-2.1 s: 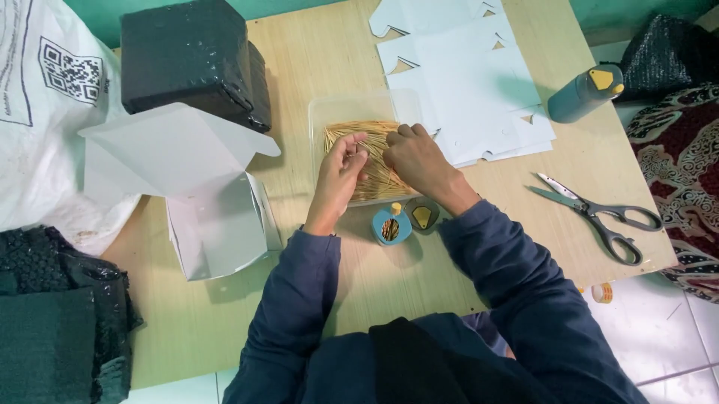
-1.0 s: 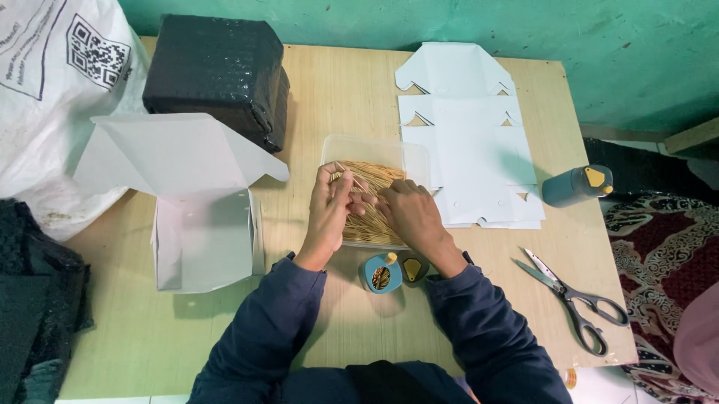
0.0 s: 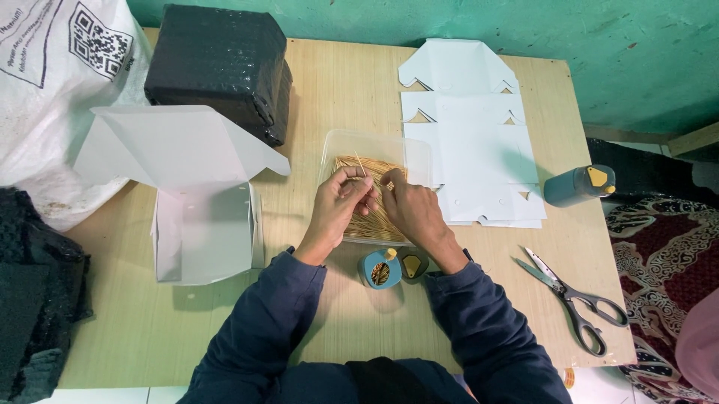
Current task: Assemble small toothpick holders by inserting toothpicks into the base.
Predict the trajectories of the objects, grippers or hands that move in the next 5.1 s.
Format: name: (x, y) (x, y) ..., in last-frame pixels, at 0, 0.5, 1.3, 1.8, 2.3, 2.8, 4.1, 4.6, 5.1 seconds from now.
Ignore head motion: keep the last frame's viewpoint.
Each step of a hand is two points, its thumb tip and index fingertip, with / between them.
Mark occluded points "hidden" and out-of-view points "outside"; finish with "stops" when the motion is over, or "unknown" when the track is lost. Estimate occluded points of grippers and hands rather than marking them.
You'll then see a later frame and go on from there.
small bunch of wooden toothpicks: (364, 172) (367, 173) (370, 174) (382, 186) (369, 172) (371, 173) (374, 169) (366, 163) (375, 172)
left hand: (370, 179)/(369, 175) (372, 178)/(373, 176) (375, 182)/(374, 179) (384, 188)/(381, 184) (372, 179)/(372, 177) (374, 178)/(373, 176) (375, 181)/(376, 180) (371, 175)/(372, 176) (376, 181)/(376, 183)
right hand: (386, 191)/(388, 187) (386, 181)/(385, 182) (402, 161)/(401, 167) (400, 163)/(396, 168) (380, 202)/(378, 201) (383, 191)/(383, 194) (382, 194)/(379, 197) (381, 190)/(381, 190) (394, 173)/(394, 167)

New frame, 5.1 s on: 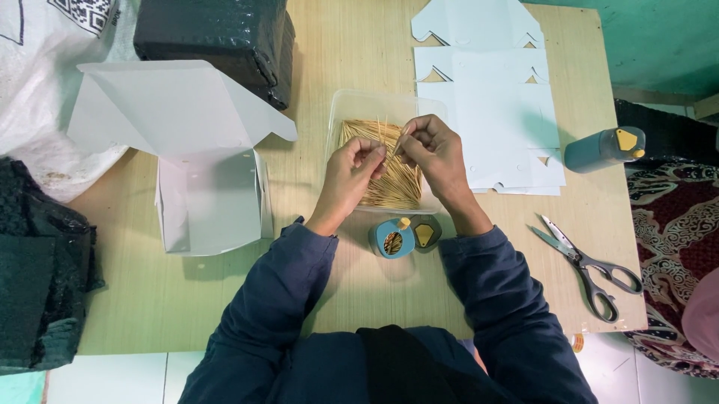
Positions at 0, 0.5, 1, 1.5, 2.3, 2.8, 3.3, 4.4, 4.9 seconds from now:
small bunch of wooden toothpicks: (382, 139) (393, 145) (397, 147) (423, 209) (406, 255) hidden hidden hidden hidden
small bunch of wooden toothpicks: hidden hidden hidden hidden hidden hidden hidden (405, 176) (393, 157)
left hand: (383, 150)/(383, 151) (393, 156)/(391, 157) (399, 160)/(395, 160) (413, 215)/(411, 221) (396, 240)/(395, 247) (398, 242)/(392, 260) (402, 202)/(413, 202) (408, 184)/(399, 188) (397, 172)/(391, 170)
right hand: (402, 140)/(403, 133) (402, 138)/(404, 132) (405, 136)/(404, 133) (431, 201)/(433, 196) (415, 259)/(415, 258) (409, 256)/(413, 254) (430, 225)/(436, 221) (407, 162)/(412, 168) (402, 180)/(402, 180)

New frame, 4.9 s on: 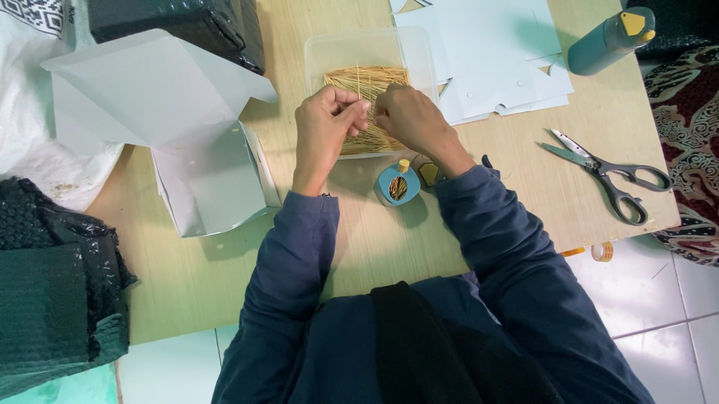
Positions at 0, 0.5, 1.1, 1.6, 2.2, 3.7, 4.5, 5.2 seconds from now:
small bunch of wooden toothpicks: (359, 90) (362, 94) (374, 105) (361, 89) (363, 88) (361, 83) (370, 91) (379, 101)
left hand: (367, 105)/(361, 104) (363, 101)/(366, 103) (378, 113)/(380, 116) (366, 104)/(368, 100) (366, 100)/(369, 108) (367, 93)/(368, 107) (374, 99)/(372, 112) (384, 111)/(381, 124)
right hand: (381, 118)/(381, 118) (380, 93)/(384, 104) (385, 74)/(387, 84) (381, 111)/(380, 108) (377, 81)/(380, 86) (385, 64)/(388, 74) (395, 56)/(395, 67) (401, 71)/(394, 52)

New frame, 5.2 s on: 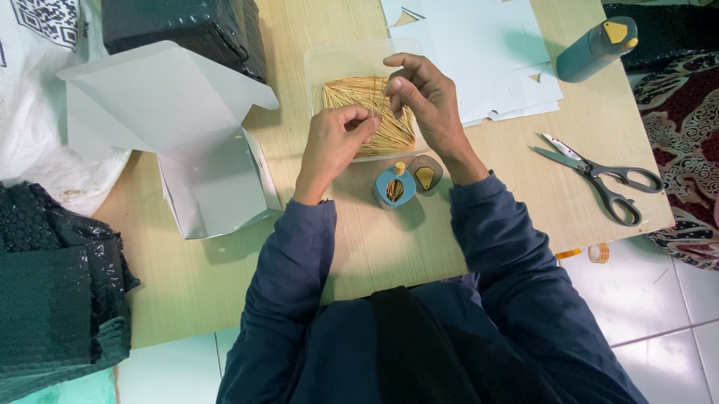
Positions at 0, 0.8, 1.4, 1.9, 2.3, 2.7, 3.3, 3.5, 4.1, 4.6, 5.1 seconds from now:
small bunch of wooden toothpicks: (374, 110) (404, 173) (382, 189) (380, 195) (375, 197) hidden hidden hidden hidden hidden hidden
left hand: (379, 119)/(376, 131) (405, 188)/(411, 183) (385, 201)/(388, 205) (377, 189)/(383, 195) (359, 193)/(371, 186) (359, 194)/(370, 187) (359, 196)/(370, 188) (359, 195)/(369, 186) (362, 191)/(373, 186) (346, 155)/(353, 149) (325, 99)/(330, 104)
right hand: (393, 80)/(387, 63) (403, 153)/(406, 158) (376, 184)/(374, 173) (375, 183)/(375, 178) (378, 187)/(376, 184) (371, 196)/(371, 194) (375, 192)/(377, 193) (375, 189)/(377, 188) (390, 116)/(379, 116) (378, 80)/(360, 85) (362, 66)/(347, 70)

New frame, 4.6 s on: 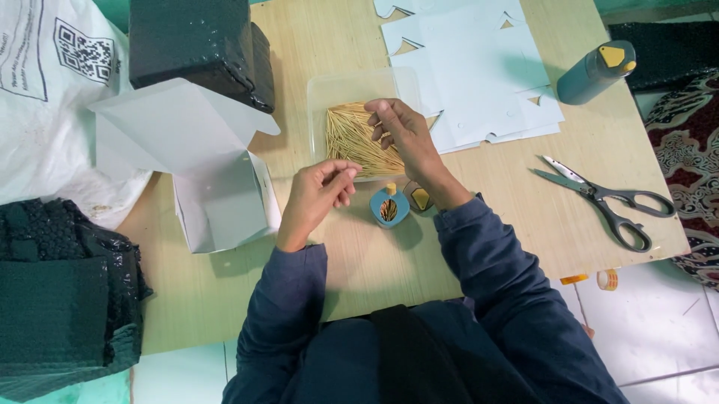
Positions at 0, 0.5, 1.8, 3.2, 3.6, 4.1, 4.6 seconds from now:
small bunch of wooden toothpicks: hidden hidden (378, 91) (369, 97) (368, 98) (361, 106) (373, 92)
left hand: (352, 172)/(360, 167) (339, 119)/(343, 123) (347, 130)/(355, 133) (344, 107)/(344, 106) (337, 107)/(347, 109) (334, 95)/(348, 95) (352, 102)/(363, 98)
right hand: (382, 102)/(367, 107) (368, 89)/(355, 93) (374, 107)/(369, 86) (368, 113)/(363, 105) (366, 114)/(362, 106) (360, 119)/(357, 114) (371, 104)/(367, 107)

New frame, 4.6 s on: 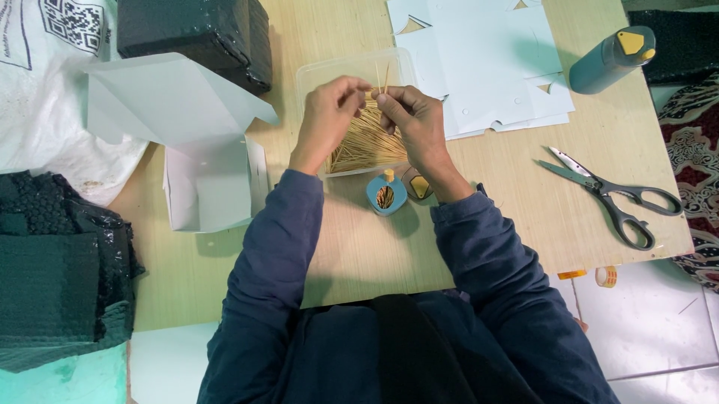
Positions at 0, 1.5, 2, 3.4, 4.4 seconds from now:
small bunch of wooden toothpicks: (382, 84) (393, 79) (391, 79) (386, 82) (401, 79)
left hand: (359, 94)/(371, 90) (364, 113)/(368, 98) (360, 105)/(360, 99) (341, 117)/(357, 122) (356, 95)/(357, 91)
right hand: (380, 97)/(375, 100) (386, 92)/(382, 82) (386, 94)/(380, 84) (386, 95)/(381, 96) (394, 88)/(390, 93)

